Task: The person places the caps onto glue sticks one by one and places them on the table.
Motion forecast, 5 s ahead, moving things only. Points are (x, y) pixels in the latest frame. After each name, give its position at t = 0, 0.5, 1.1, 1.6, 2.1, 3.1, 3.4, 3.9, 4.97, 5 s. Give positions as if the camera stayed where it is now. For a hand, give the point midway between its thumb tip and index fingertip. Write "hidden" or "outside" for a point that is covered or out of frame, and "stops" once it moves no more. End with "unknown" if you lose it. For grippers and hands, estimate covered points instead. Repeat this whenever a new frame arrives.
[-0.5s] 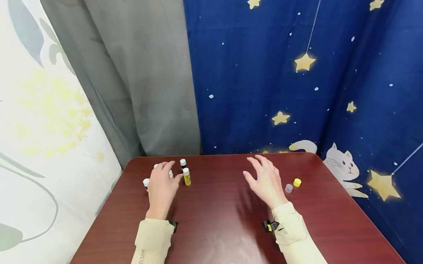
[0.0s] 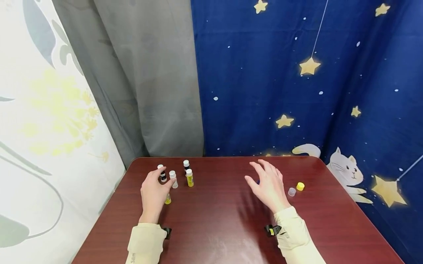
yellow glue stick: (168, 199) (168, 199) (168, 199) (168, 196) (167, 195) (167, 195) (167, 195) (167, 195) (167, 189) (167, 189)
left hand: (166, 174) (163, 178) (163, 186) (166, 191) (164, 193) (164, 192) (165, 192) (164, 192) (163, 187) (163, 186)
right hand: (245, 171) (243, 171) (244, 175) (245, 177) (276, 160) (294, 165) (293, 175) (295, 187) (296, 183) (296, 182)

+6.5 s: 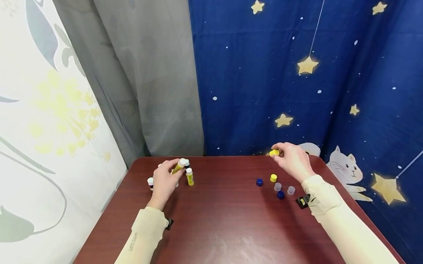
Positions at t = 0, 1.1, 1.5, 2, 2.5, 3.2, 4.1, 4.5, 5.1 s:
yellow glue stick: (178, 166) (197, 166) (203, 165) (207, 167) (211, 165) (216, 167) stops
yellow cap: (274, 153) (264, 153) (259, 152) (248, 154) (239, 156) (231, 160) (229, 163) stops
left hand: (179, 166) (198, 165) (204, 164) (207, 166) (210, 166) (215, 167) stops
right hand: (269, 153) (257, 153) (252, 153) (242, 154) (233, 156) (225, 161) (223, 163) stops

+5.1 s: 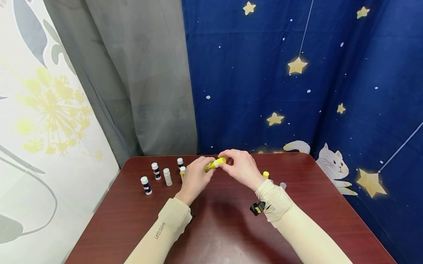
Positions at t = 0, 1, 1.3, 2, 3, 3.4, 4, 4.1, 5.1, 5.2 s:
yellow glue stick: (212, 166) (214, 167) (213, 168) (212, 169) (224, 163) (240, 155) (268, 150) (273, 151) (310, 163) (312, 164)
yellow cap: (221, 161) (222, 163) (221, 165) (218, 166) (232, 156) (248, 148) (277, 144) (282, 145) (317, 156) (318, 158)
left hand: (212, 166) (213, 167) (213, 168) (210, 169) (207, 168) (204, 170) (197, 173) (195, 174) (187, 181) (187, 181)
right hand: (215, 162) (215, 164) (214, 166) (211, 168) (225, 158) (242, 150) (271, 146) (276, 146) (311, 157) (313, 158)

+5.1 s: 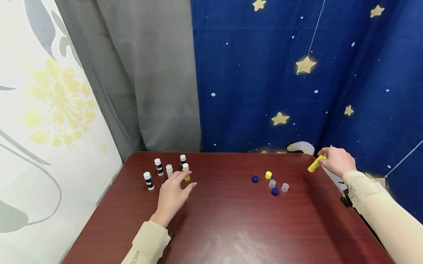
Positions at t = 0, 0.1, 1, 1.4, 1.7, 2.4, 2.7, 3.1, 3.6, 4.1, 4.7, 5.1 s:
yellow glue stick: (315, 165) (317, 166) (327, 175) (329, 178) stops
yellow cap: (322, 158) (324, 160) (332, 167) (333, 170) stops
left hand: (190, 179) (190, 178) (189, 176) (190, 177) (191, 177) (194, 184) (195, 184) (188, 177) (167, 168) (150, 165) (146, 169) (146, 176)
right hand: (316, 159) (318, 160) (326, 169) (328, 172) (328, 172) (328, 170) (329, 169) (331, 163) (327, 161) (325, 166) (323, 174) (320, 176)

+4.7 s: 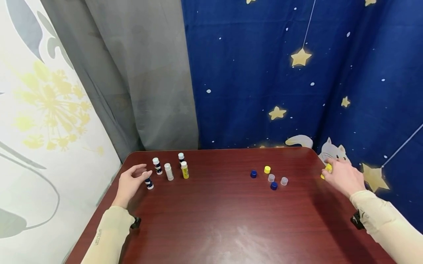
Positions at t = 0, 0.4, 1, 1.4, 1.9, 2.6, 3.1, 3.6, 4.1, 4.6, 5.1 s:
dark blue glue stick: (149, 183) (149, 183) (148, 181) (145, 179) (148, 173) (156, 167) (163, 164) (175, 161) (189, 164) (190, 165) (193, 168)
dark blue cap: (274, 186) (274, 186) (274, 186) (274, 186) (274, 186) (274, 186) (274, 186) (274, 184) (275, 184) (273, 177) (269, 165)
left hand: (144, 168) (144, 175) (145, 178) (142, 176) (145, 170) (155, 165) (163, 162) (176, 160) (187, 162) (190, 166) (194, 167)
right hand: (321, 167) (318, 170) (314, 173) (313, 173) (309, 168) (281, 166) (270, 177) (267, 185) (268, 186) (268, 178) (265, 166)

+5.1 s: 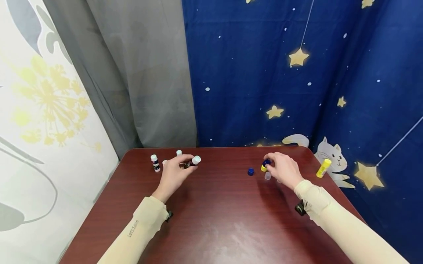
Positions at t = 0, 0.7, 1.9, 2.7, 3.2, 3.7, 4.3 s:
dark blue glue stick: (192, 163) (195, 163) (205, 163) (210, 164) stops
dark blue cap: (266, 163) (257, 155) (238, 152) (228, 156) (224, 160) stops
left hand: (192, 163) (196, 163) (206, 163) (210, 164) stops
right hand: (262, 163) (252, 155) (234, 152) (223, 157) (220, 160) stops

